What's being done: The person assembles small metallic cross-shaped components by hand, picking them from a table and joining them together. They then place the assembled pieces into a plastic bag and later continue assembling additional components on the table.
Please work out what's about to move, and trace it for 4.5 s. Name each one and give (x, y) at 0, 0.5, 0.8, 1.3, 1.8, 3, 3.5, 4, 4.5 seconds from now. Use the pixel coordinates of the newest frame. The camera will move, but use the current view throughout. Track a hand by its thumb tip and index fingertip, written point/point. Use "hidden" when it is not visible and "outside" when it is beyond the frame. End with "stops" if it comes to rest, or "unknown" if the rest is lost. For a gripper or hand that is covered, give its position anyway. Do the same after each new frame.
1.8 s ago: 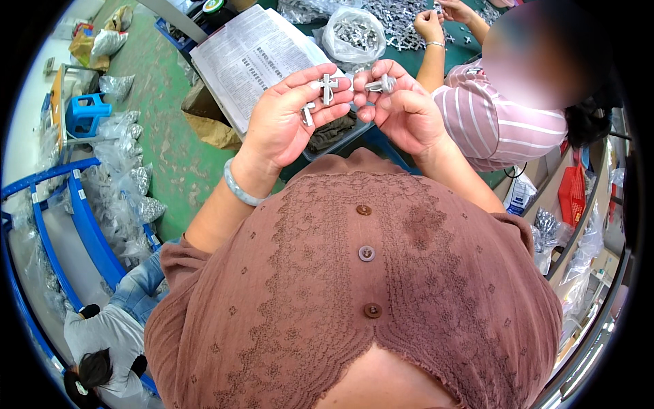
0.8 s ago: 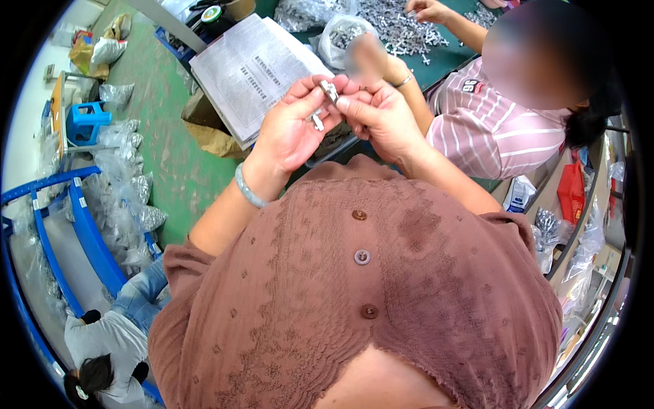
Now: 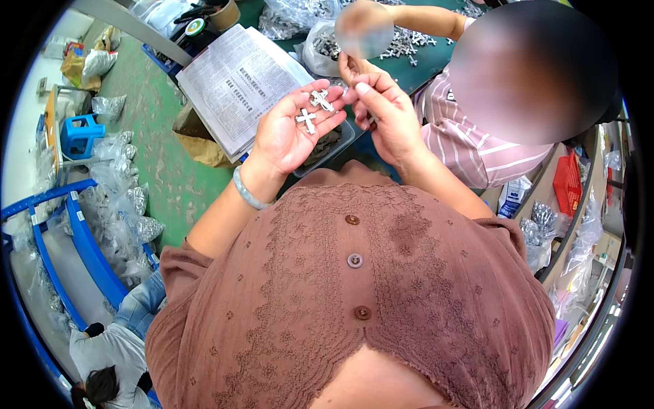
bunch of small metal crosses: (315, 108) (313, 120) (305, 126) (304, 99) (340, 92) (352, 143) (329, 141) (319, 142) (324, 145)
single ornate metal cross: hidden hidden (326, 47) (320, 39) (361, 95) (373, 149) (352, 145) (339, 144) (342, 144)
left hand: (305, 92)/(328, 84) (316, 99)/(329, 95) (314, 106)/(320, 96) (312, 67)/(321, 71) (347, 109)/(349, 118) (353, 160)/(353, 168) (333, 158)/(333, 166) (323, 159)/(325, 166) (329, 161)/(329, 169)
right hand: (358, 87)/(353, 85) (357, 51)/(358, 31) (328, 54)/(317, 44) (317, 40)/(310, 39) (380, 95)/(354, 76) (385, 161)/(365, 133) (366, 154)/(341, 130) (355, 147)/(330, 128) (357, 147)/(333, 128)

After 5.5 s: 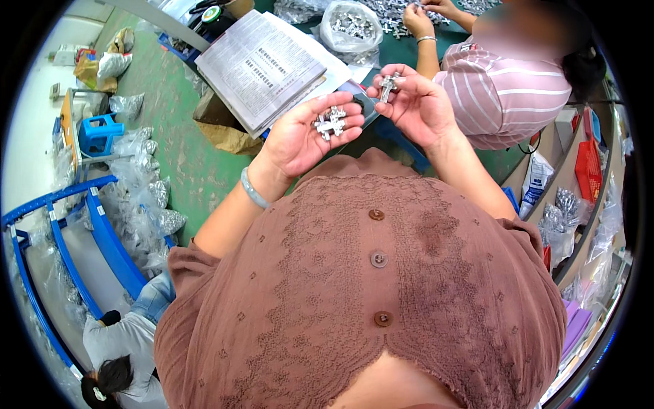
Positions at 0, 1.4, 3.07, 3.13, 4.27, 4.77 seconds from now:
bunch of small metal crosses: (387, 87) (377, 107) hidden (394, 108) (401, 122) (384, 99)
single ornate metal cross: hidden (346, 100) hidden (363, 97) (369, 110) (353, 109)
left hand: (326, 100)/(349, 98) (330, 104)/(337, 100) (326, 107)/(348, 92) (326, 107)/(348, 92) (330, 114)/(357, 98) (319, 91)/(359, 91)
right hand: (395, 80)/(383, 71) (357, 89)/(354, 89) unknown

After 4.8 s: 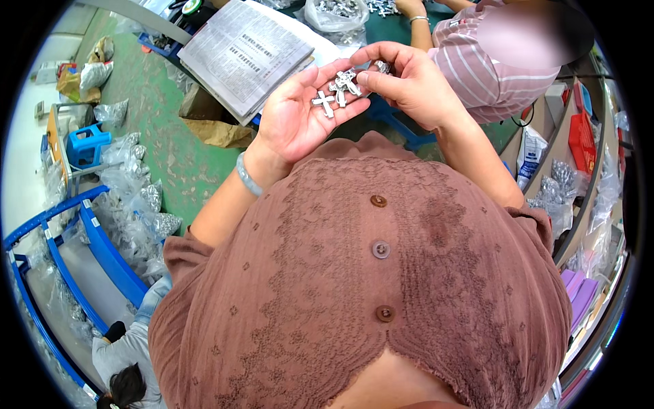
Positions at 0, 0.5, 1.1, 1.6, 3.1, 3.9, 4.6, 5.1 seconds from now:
bunch of small metal crosses: (336, 93) (330, 64) (335, 56) (336, 63) (337, 63) (347, 66) hidden hidden
bunch of small metal crosses: (380, 69) (359, 82) (391, 98) (390, 99) (384, 98) (382, 106) (416, 80) (392, 58)
left hand: (311, 65)/(352, 64) (299, 45)/(334, 38) (319, 54)/(340, 35) (317, 58)/(342, 40) (314, 57)/(338, 40) (345, 66)/(353, 48) (334, 5)/outside (377, 56)/(383, 46)
right hand: (362, 78)/(358, 72) (337, 90)/(344, 87) (375, 74)/(372, 76) (375, 72)/(370, 77) (367, 69)/(360, 78) (369, 80)/(364, 87) (453, 63)/(413, 62) (437, 45)/(392, 40)

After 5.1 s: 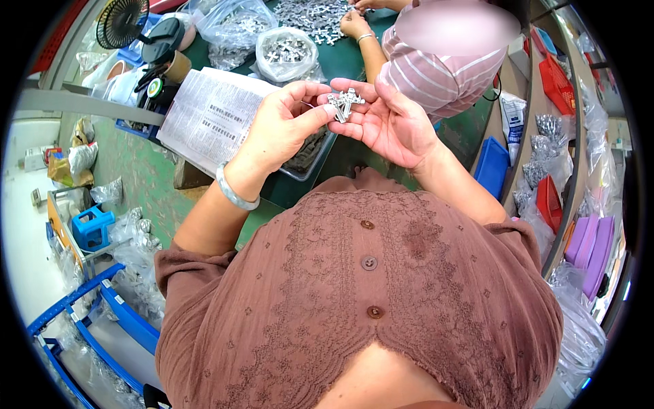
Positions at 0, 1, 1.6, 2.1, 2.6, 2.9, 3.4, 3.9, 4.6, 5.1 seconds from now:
bunch of small metal crosses: (344, 103) (340, 119) (410, 139) (278, 31) hidden hidden hidden hidden hidden hidden
left hand: (330, 106)/(334, 91) (323, 120)/(334, 105) (404, 111)/(420, 117) (276, 21)/(277, 18) outside outside (520, 166)/(524, 145) (571, 118)/(570, 108) (547, 29)/(543, 25) (559, 45)/(559, 45)
right hand: (382, 74)/(339, 85) (340, 125)/(325, 103) (416, 161)/(415, 129) (456, 160)/(448, 153) (451, 168)/(449, 165) (437, 170)/(436, 167) (479, 169)/(478, 161) (521, 133)/(518, 127) (581, 95)/(582, 91) (587, 103)/(589, 107)

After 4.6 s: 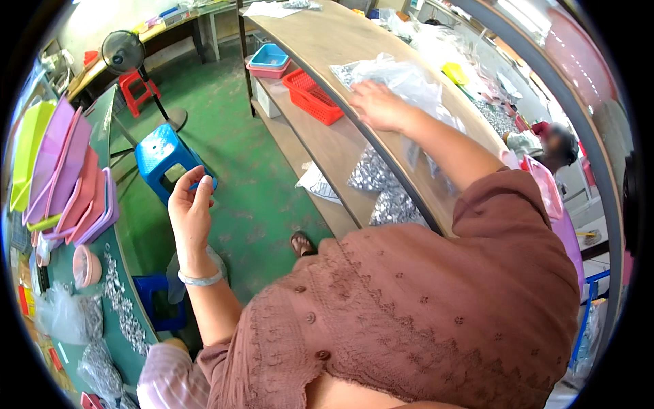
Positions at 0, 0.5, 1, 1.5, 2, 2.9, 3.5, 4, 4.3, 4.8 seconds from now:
small clear plastic bag of metal parts: (393, 84) (393, 84) (372, 80) (351, 59) (357, 49) (357, 56) (355, 57) (348, 56) (346, 51) (324, 32)
left hand: (208, 177)/(203, 167) (264, 89)/(266, 82) (365, 87)/(373, 61) (348, 50)/(353, 49) (346, 40)/(356, 43) (352, 42)/(360, 48) (346, 41)/(354, 45) (344, 39)/(356, 45) (344, 35)/(354, 40) (332, 28)/(336, 54)
right hand: (362, 115)/(355, 105) (377, 98)/(385, 95) (382, 106)/(385, 101) (386, 110)/(386, 104) (381, 78)/(388, 72) (365, 97)/(365, 95) (372, 46)/(388, 44) (357, 42)/(363, 47) (359, 32)/(365, 35) (342, 11)/(344, 8)

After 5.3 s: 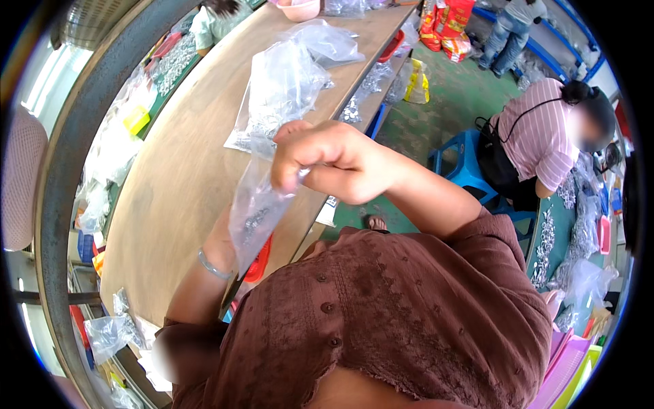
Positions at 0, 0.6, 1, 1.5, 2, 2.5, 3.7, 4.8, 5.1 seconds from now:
small clear plastic bag of metal parts: (260, 204) (377, 176) (459, 193) (428, 307) (418, 385) (444, 403) outside outside (469, 407)
left hand: (268, 187)/(287, 176) (358, 158)/(367, 153) (432, 165)/(450, 184) (451, 275)/(450, 292) (443, 354)/(445, 354) (457, 392)/(456, 394) outside outside (479, 399)/(485, 397)
right hand: (307, 176)/(284, 187) (424, 162)/(424, 157) (502, 198)/(504, 188) (455, 329)/(462, 327) outside outside outside outside outside

